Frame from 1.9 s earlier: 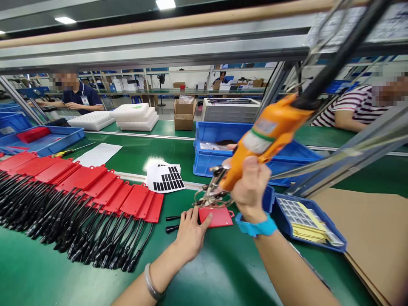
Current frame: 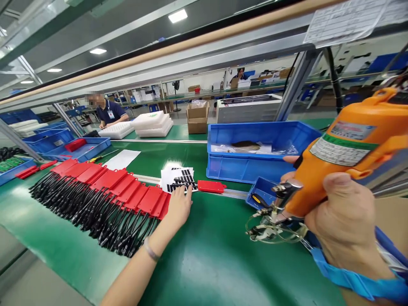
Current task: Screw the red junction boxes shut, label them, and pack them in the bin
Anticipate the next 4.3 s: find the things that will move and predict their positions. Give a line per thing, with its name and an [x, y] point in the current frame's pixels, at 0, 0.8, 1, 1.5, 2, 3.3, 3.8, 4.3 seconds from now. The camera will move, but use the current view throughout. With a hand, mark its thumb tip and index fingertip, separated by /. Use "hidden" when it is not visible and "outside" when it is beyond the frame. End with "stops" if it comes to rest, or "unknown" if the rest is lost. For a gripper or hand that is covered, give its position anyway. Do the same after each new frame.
orange electric screwdriver: [335, 157] [309, 162] [303, 163] [279, 166] [274, 177] [251, 159] [256, 141] [232, 157]
red junction box with cables: [166, 207] [166, 207] [173, 199] [223, 226] [222, 227] [225, 225] [233, 228] [227, 227]
left hand: [188, 200]/[191, 187] [152, 206]/[147, 195] [172, 212]/[170, 199] [217, 241]/[220, 227] [216, 240]/[220, 229] [213, 235]/[222, 225] [224, 241]/[228, 224] [224, 239]/[229, 224]
right hand: [333, 171]/[302, 170] [304, 173]/[276, 165] [297, 171]/[270, 163] [272, 174]/[253, 166] [263, 190]/[249, 182] [248, 167]/[235, 166] [249, 152]/[232, 149] [227, 165]/[219, 167]

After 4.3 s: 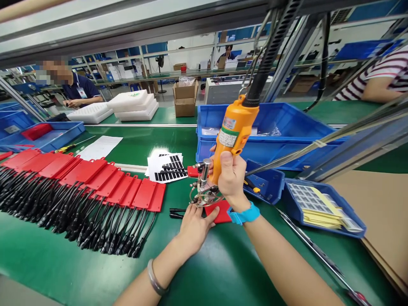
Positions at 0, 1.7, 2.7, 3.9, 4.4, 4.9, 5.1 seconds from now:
orange electric screwdriver: [230, 139] [285, 179] [324, 139] [292, 156] [368, 128] [266, 135] [257, 138]
red junction box with cables: [219, 212] [216, 203] [203, 170] stops
red junction box with cables: [157, 197] [157, 197] [153, 204] [217, 218] [221, 219] [219, 218] [219, 217]
left hand: [214, 222]/[219, 207] [215, 224]/[216, 211] [149, 203]/[136, 190] [207, 229]/[211, 218] [205, 227]/[210, 211] stops
right hand: [225, 149]/[213, 152] [274, 196]/[245, 188] [318, 148]/[292, 159] [282, 169]/[253, 164] [345, 155]/[285, 139] [261, 147]/[237, 146] [254, 148]/[234, 150]

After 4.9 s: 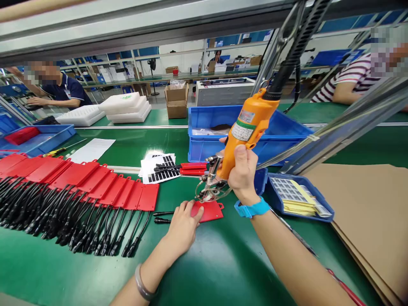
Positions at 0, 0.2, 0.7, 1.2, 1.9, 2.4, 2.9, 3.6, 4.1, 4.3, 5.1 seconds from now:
orange electric screwdriver: [244, 133] [237, 137] [293, 96] [223, 137] [253, 130] [266, 153] [268, 175] [339, 136] [295, 146] [312, 136] [261, 147]
red junction box with cables: [208, 211] [208, 210] [213, 210] [209, 208] [212, 209] [206, 200] [207, 201] [199, 164] stops
red junction box with cables: [149, 196] [149, 196] [149, 196] [149, 196] [149, 196] [149, 196] [149, 196] [149, 196] [144, 201] [166, 215] [206, 209]
left hand: [195, 221]/[203, 208] [195, 221]/[203, 208] [205, 224]/[206, 207] [205, 222]/[207, 206] [205, 222]/[207, 208] [210, 225]/[205, 211] [206, 223]/[204, 208] [187, 165]/[192, 161] [154, 206]/[144, 194] [165, 218]/[164, 203] [198, 221]/[203, 207]
right hand: [239, 144]/[221, 144] [234, 145]/[219, 148] [286, 124]/[244, 116] [216, 150]/[204, 148] [241, 148]/[218, 143] [256, 171]/[229, 165] [249, 194]/[230, 207] [346, 152]/[283, 146] [308, 149]/[276, 141] [308, 149]/[261, 144] [255, 158]/[235, 153]

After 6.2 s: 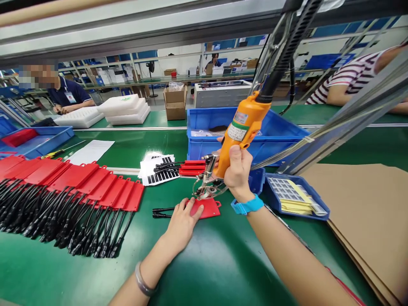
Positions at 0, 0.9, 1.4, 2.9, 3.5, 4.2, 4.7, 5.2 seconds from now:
orange electric screwdriver: [238, 134] [242, 116] [212, 138] [248, 165] [327, 127] [312, 139] [302, 147] [278, 141]
red junction box with cables: [206, 208] [212, 207] [206, 207] [201, 195] [199, 155] [199, 161] stops
red junction box with cables: [135, 197] [135, 197] [135, 197] [135, 197] [135, 197] [134, 197] [134, 198] [195, 213]
left hand: [190, 219]/[202, 206] [204, 221]/[206, 203] [203, 219]/[206, 204] [202, 216]/[199, 205] [187, 162]/[192, 156] [155, 194]/[150, 179] [136, 209]/[134, 204] [192, 231]/[195, 216]
right hand: [235, 143]/[219, 144] [237, 133]/[214, 130] [206, 150]/[198, 151] [234, 183]/[219, 193] [329, 142]/[276, 139] unknown

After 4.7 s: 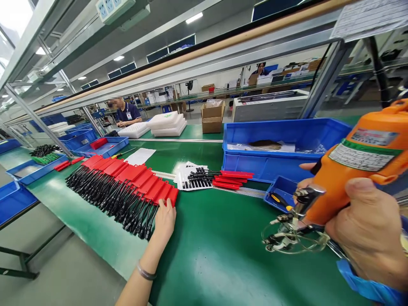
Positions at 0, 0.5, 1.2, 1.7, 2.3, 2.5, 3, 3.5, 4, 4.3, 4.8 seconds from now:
orange electric screwdriver: [354, 166] [335, 160] [286, 169] [351, 142] [286, 156] [280, 159] [295, 137] [253, 156] [254, 162] [291, 152] [265, 182]
red junction box with cables: [171, 197] [231, 224] [228, 224] [243, 229] [247, 229] [248, 229] [254, 228] [248, 228] [247, 228] [244, 223] [238, 213]
left hand: [172, 208]/[170, 204] [225, 243]/[228, 229] [223, 242]/[229, 229] [229, 240]/[238, 232] [231, 237]/[245, 234] [230, 238]/[244, 234] [242, 243]/[245, 226] [240, 242]/[246, 227] [240, 241]/[245, 227] [239, 239]/[239, 222] [240, 240]/[235, 223]
right hand: [346, 171]/[311, 170] [318, 169]/[286, 162] [277, 183]/[259, 178] [333, 161]/[292, 153] [283, 167]/[267, 166] [279, 170]/[263, 170] [306, 148]/[276, 142] [257, 165]/[245, 164] [257, 171]/[244, 169] [329, 147]/[285, 140] [284, 188]/[264, 176]

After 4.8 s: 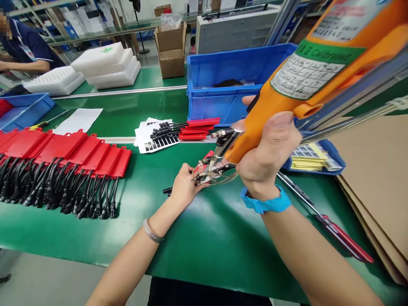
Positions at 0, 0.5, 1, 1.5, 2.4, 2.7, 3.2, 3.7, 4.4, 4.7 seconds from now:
red junction box with cables: [193, 138] [193, 138] [193, 138] [193, 138] [162, 164] [181, 187] [213, 212] [212, 210] [220, 203] [208, 208]
red junction box with cables: [194, 132] [194, 132] [194, 132] [194, 132] [159, 156] [176, 178] [205, 199] [200, 197] [184, 192] [188, 195]
red junction box with cables: [200, 128] [200, 128] [200, 128] [200, 128] [159, 148] [172, 171] [197, 186] [178, 184] [165, 187] [166, 186]
red junction box with cables: [203, 122] [203, 122] [203, 122] [203, 122] [155, 139] [166, 167] [191, 182] [146, 184] [142, 183] [143, 186]
red junction box with cables: [205, 162] [205, 162] [213, 165] [213, 165] [210, 168] [236, 192] [253, 221] [258, 225] [262, 225] [262, 225]
left hand: [207, 184]/[202, 172] [203, 183]/[201, 175] [194, 167]/[193, 144] [177, 144]/[187, 114] [137, 177]/[137, 152] [159, 207]/[159, 179] [196, 196]/[187, 180] [159, 194]/[148, 176] [175, 216]/[184, 175] [188, 218]/[193, 183]
right hand: [284, 111]/[244, 105] [277, 136]/[237, 131] outside [313, 63]/[289, 70] [211, 178]/[188, 163] [230, 191]/[210, 190] [248, 217]/[222, 213] [232, 223]/[234, 200] [177, 213]/[190, 184] [201, 233]/[201, 191]

